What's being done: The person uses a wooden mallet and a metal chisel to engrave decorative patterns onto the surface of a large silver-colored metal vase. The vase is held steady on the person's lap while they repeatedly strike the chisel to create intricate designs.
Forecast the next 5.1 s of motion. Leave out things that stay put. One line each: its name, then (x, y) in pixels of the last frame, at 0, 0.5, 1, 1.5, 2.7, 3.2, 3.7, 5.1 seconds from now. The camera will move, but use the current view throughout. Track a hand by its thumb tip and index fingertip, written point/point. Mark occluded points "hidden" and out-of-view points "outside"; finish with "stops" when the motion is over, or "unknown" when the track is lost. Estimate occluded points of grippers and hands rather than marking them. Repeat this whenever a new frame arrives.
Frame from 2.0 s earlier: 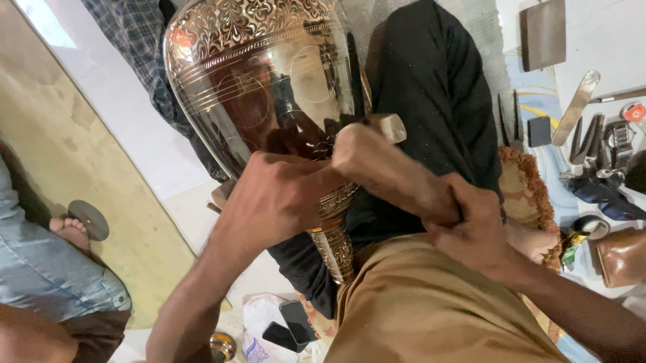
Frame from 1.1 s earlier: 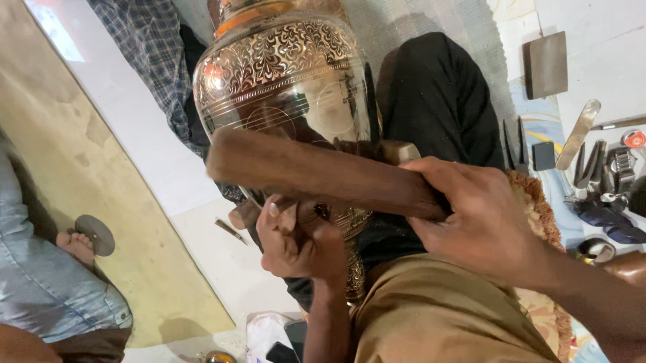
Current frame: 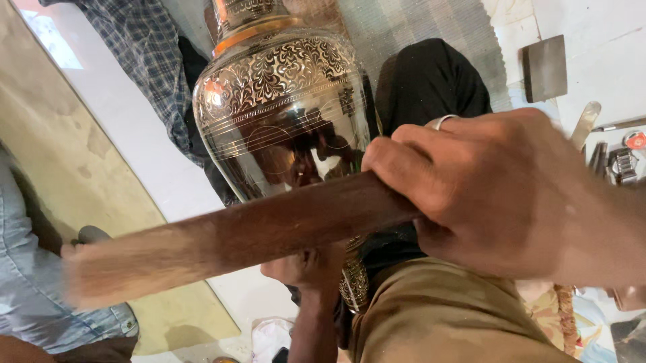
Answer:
dark wooden mallet stick: (247, 235) (368, 154) (437, 195) (376, 167) (200, 236) (387, 165) (481, 184) (292, 199)
small metal chisel: (324, 182) (342, 184) (376, 202) hidden hidden hidden (378, 193) hidden
left hand: (321, 212)/(314, 209) (317, 222)/(333, 176) (335, 203)/(376, 192) (307, 217)/(314, 189) (309, 205)/(294, 201) (315, 219)/(322, 192) (318, 186)/(394, 173) (295, 213)/(280, 198)
right hand: (433, 202)/(378, 145) (436, 213)/(437, 183) (434, 221)/(449, 214) (465, 213)/(462, 170) (394, 207)/(335, 136) (461, 206)/(457, 173) (457, 233)/(477, 221) (414, 197)/(382, 155)

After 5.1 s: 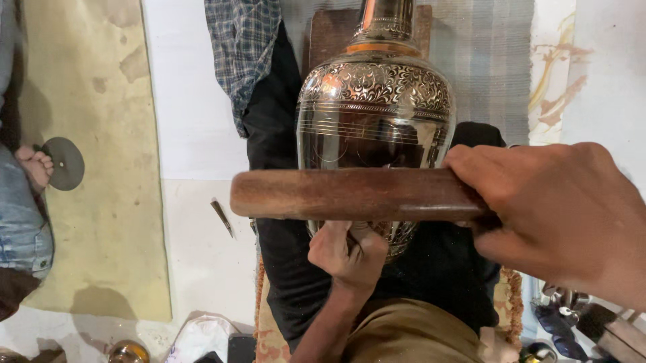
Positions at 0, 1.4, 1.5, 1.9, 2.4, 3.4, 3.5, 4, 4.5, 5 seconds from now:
dark wooden mallet stick: (358, 195) (471, 163) (482, 185) (474, 241) (449, 185) (353, 210) (352, 211) (319, 200) (383, 164) (484, 222)
small metal chisel: hidden (423, 183) (423, 190) (425, 216) hidden hidden hidden hidden (364, 202) (411, 203)
left hand: (349, 209)/(349, 189) (375, 213)/(414, 176) (365, 204)/(420, 180) (377, 196)/(441, 203) (367, 226)/(379, 195) (354, 227)/(351, 199) (355, 223)/(358, 207) (344, 211)/(348, 204) (350, 208)/(362, 180) (371, 203)/(428, 187)
right hand: (483, 228)/(467, 187) (467, 241)/(480, 217) (461, 259)/(471, 236) (463, 280)/(478, 264) (505, 239)/(507, 208) (490, 239)/(479, 190) (485, 239)/(471, 193) (460, 223)/(441, 176) (495, 209)/(479, 171) (469, 286)/(487, 258)

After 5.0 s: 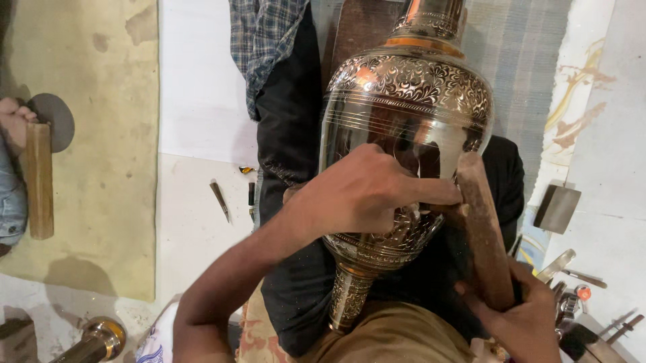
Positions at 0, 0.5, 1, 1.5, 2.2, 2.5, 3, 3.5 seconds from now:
dark wooden mallet stick: (486, 232) (529, 235) (461, 173) (380, 189) (374, 219) (396, 186) (492, 239) (488, 256)
small metal chisel: (440, 207) (444, 215) hidden hidden hidden hidden (433, 202) (442, 234)
left hand: (395, 203)/(464, 193) (398, 196)/(460, 203) (380, 199)/(393, 172) (365, 215)/(373, 212) (398, 211)/(377, 200) (361, 191)/(349, 182) (386, 205)/(442, 187) (420, 215)/(444, 230)
right hand: (465, 292)/(484, 266) (490, 277)/(505, 271) (544, 224)/(529, 192) (521, 217)/(494, 175) (500, 243)/(469, 179) (501, 240)/(494, 190) (432, 286)/(447, 277) (434, 286)/(453, 279)

